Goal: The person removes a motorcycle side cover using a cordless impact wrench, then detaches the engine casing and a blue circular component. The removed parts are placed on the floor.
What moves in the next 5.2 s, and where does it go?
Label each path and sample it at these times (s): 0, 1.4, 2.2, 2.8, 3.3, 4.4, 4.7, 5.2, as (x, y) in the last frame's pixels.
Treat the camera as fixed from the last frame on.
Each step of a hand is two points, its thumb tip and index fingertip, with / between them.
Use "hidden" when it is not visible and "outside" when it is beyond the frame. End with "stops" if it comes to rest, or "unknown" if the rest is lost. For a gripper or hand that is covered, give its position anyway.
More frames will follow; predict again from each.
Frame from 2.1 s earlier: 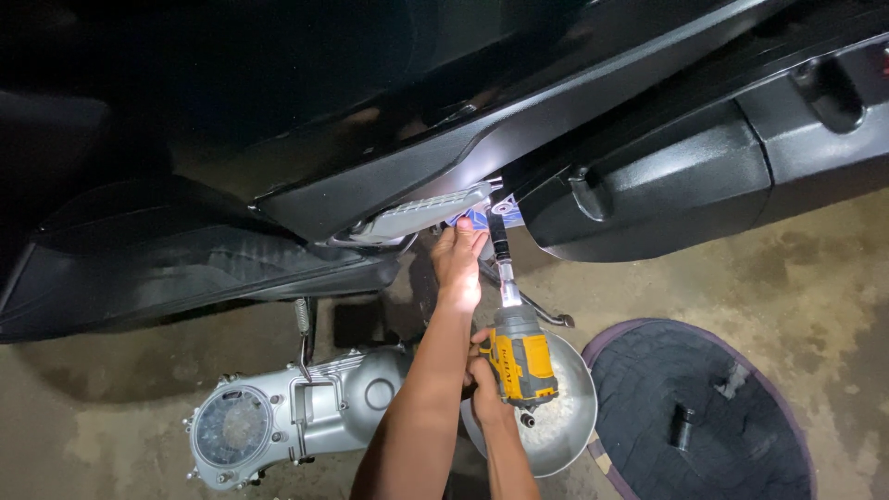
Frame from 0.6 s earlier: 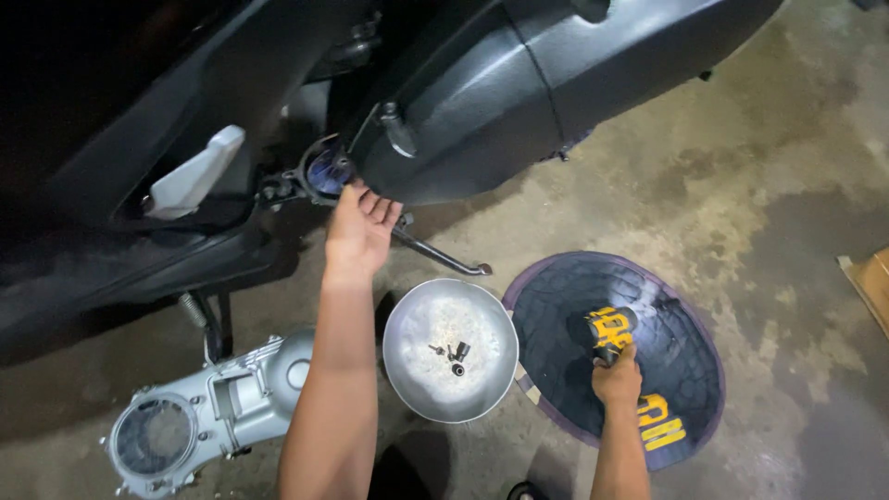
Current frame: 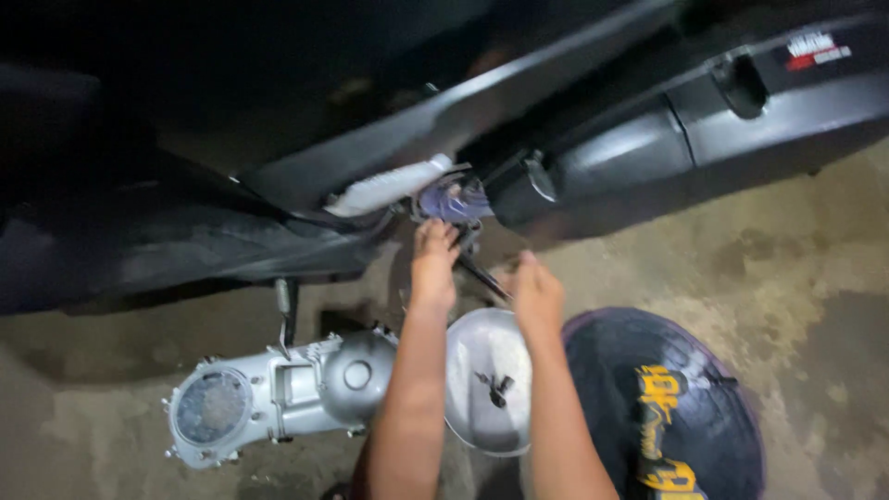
left hand: (435, 224)/(440, 217) (433, 215)/(454, 207) (429, 212)/(454, 205) (429, 215)/(454, 206) (430, 216)/(454, 207) (427, 214)/(452, 204) (431, 210)/(433, 196) (425, 205)/(425, 191)
right hand: (532, 262)/(517, 271) (486, 200)/(492, 187) (485, 204)/(489, 187) (482, 199)/(488, 188) (467, 199)/(496, 188) (463, 207)/(484, 192) (507, 229)/(499, 227) (499, 208)/(501, 200)

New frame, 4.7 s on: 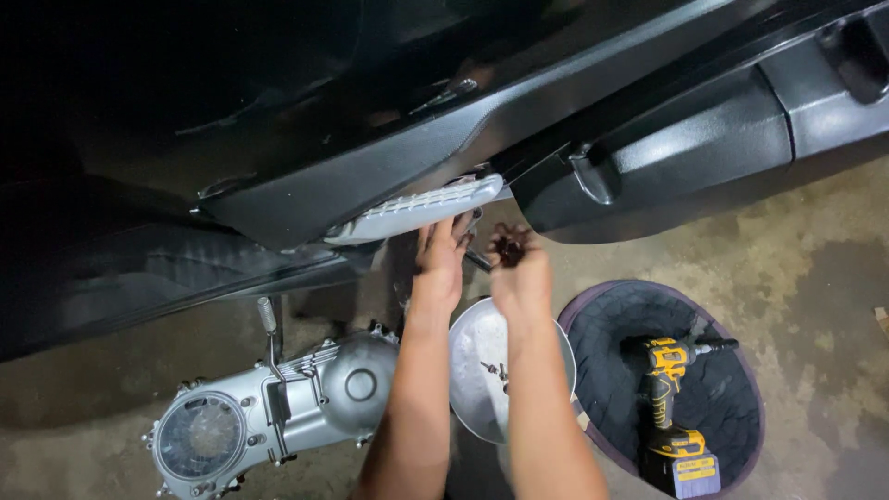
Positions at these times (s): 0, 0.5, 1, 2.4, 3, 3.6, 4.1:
blue finned pulley disc: hidden hidden hidden (428, 270) (444, 274) (738, 424) (689, 401)
small nut and washers: (510, 249) hidden hidden hidden (438, 343) (451, 347) (451, 347)
left hand: (446, 209)/(445, 193) (438, 203)/(435, 188) (438, 209)/(440, 191) (424, 272)/(428, 272) (445, 277)/(450, 276) (738, 390)/(722, 396) (620, 418)/(616, 415)
right hand: (524, 226)/(515, 223) (512, 203)/(514, 194) (521, 207)/(525, 190) (479, 317)/(475, 306) (432, 355)/(435, 341) (791, 436)/(764, 408) (713, 412)/(712, 402)

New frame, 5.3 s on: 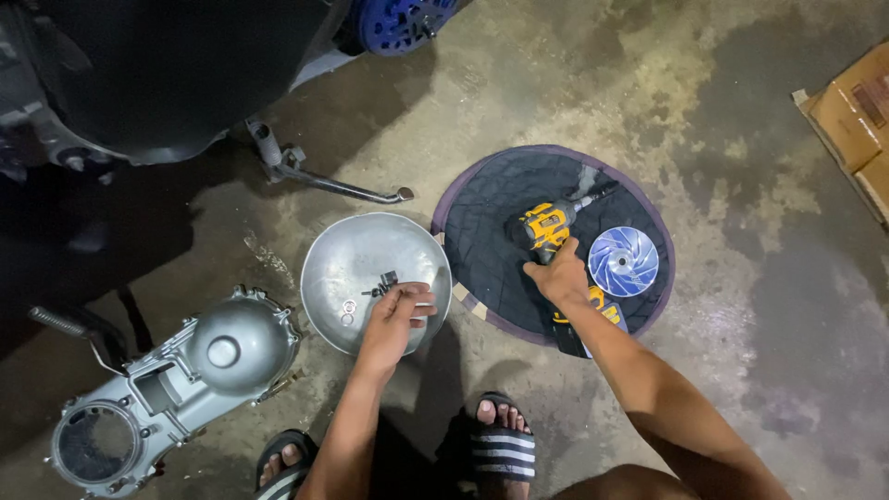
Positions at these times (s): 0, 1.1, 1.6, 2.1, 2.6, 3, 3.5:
yellow cordless impact wrench: (543, 229) (553, 357) (622, 344) (668, 348) (621, 349) (592, 330) (566, 309)
long slim black socket: (599, 193) (510, 183) (548, 236) stops
short thick black socket: hidden (571, 249) (579, 244) (585, 252) (565, 311) (519, 314) hidden
left hand: (412, 291)/(428, 289) (539, 198)/(544, 231) (565, 247)/(551, 238) (602, 266)/(589, 247) (593, 300)/(563, 304) (522, 311)/(513, 298) (511, 293)/(505, 271)
right hand: (528, 267)/(565, 249) (586, 360)/(603, 333) (636, 370)/(627, 348) (682, 384)/(660, 349) (629, 400)/(601, 366) (596, 405)/(565, 377) (564, 381)/(541, 357)

